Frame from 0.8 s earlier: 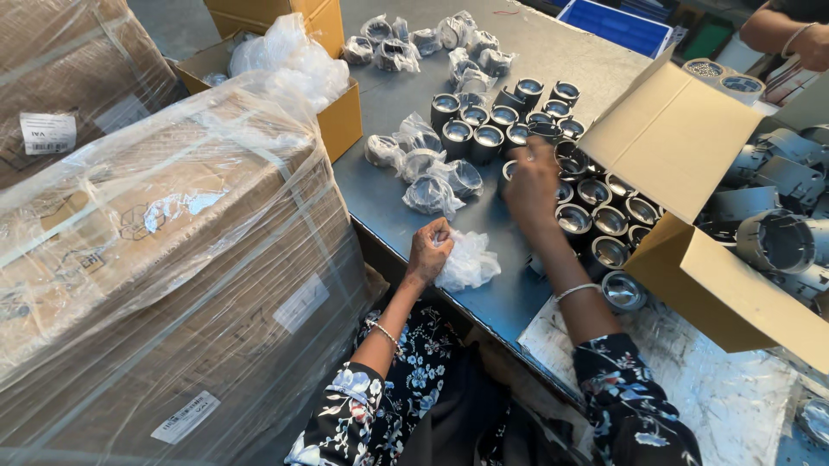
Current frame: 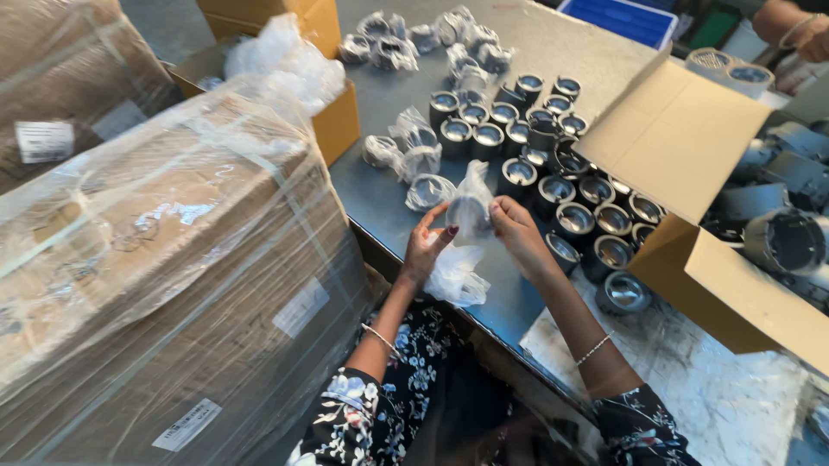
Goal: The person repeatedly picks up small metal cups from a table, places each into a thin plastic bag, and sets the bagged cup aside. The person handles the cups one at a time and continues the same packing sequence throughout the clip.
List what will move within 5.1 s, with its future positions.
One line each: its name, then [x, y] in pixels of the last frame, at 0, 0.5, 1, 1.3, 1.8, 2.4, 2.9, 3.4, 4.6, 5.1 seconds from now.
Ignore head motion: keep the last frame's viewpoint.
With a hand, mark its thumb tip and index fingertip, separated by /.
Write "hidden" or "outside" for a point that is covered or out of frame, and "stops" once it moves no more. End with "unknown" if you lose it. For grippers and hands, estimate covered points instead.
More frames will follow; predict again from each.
small metal cup with plastic wrap: [469, 214] [469, 233] [456, 235] [465, 240] [472, 230] [464, 242] [440, 227] [455, 246] [555, 106] [550, 109]
small metal cup with plastic wrap: [429, 193] [429, 193] [429, 193] [429, 193] [429, 193] [429, 193] [429, 193] [429, 193] [429, 193] [440, 209]
bunch of thin plastic bags: [456, 274] [451, 285] [435, 287] [447, 297] [460, 274] [451, 290] [433, 281] [412, 283] hidden [362, 455]
left hand: [459, 229]/[457, 216] [458, 253]/[456, 244] [448, 263]/[441, 250] [464, 273]/[454, 256] [451, 236]/[445, 235] [448, 245]/[452, 243] [432, 222]/[439, 230] [412, 215]/[438, 230] outside [362, 397]/[376, 406]
right hand: [485, 198]/[478, 205] [461, 245]/[470, 227] [449, 244]/[459, 217] [460, 247]/[465, 229] [490, 231]/[488, 223] [486, 226]/[489, 217] [459, 239]/[463, 224] [456, 235]/[444, 246] [527, 92]/[534, 83] [429, 220]/[434, 211]

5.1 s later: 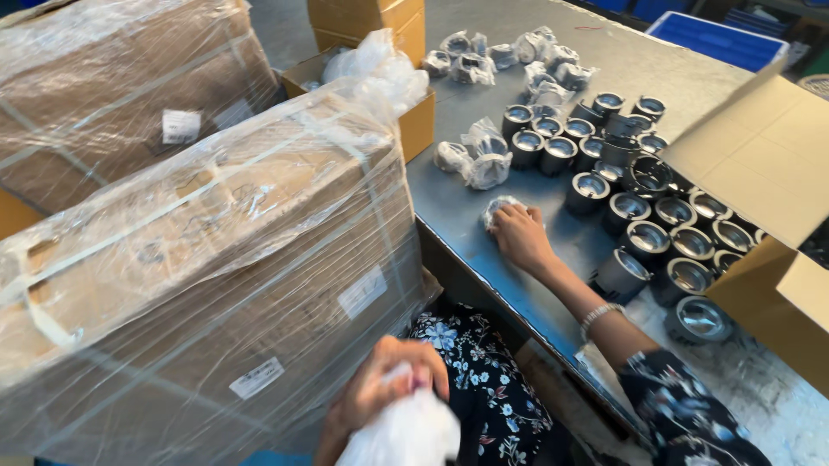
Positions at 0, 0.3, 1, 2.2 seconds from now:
small metal cup with plastic wrap: [503, 214] [567, 273] [589, 314] [601, 340]
bunch of thin plastic bags: [404, 430] [485, 369] [540, 372] [536, 395]
left hand: [411, 374]/[421, 389] [498, 308]/[497, 297] [558, 325]/[564, 305] [588, 364]/[579, 357]
right hand: [488, 227]/[494, 220] [585, 264]/[562, 263] [579, 333]/[567, 320] [623, 319]/[612, 309]

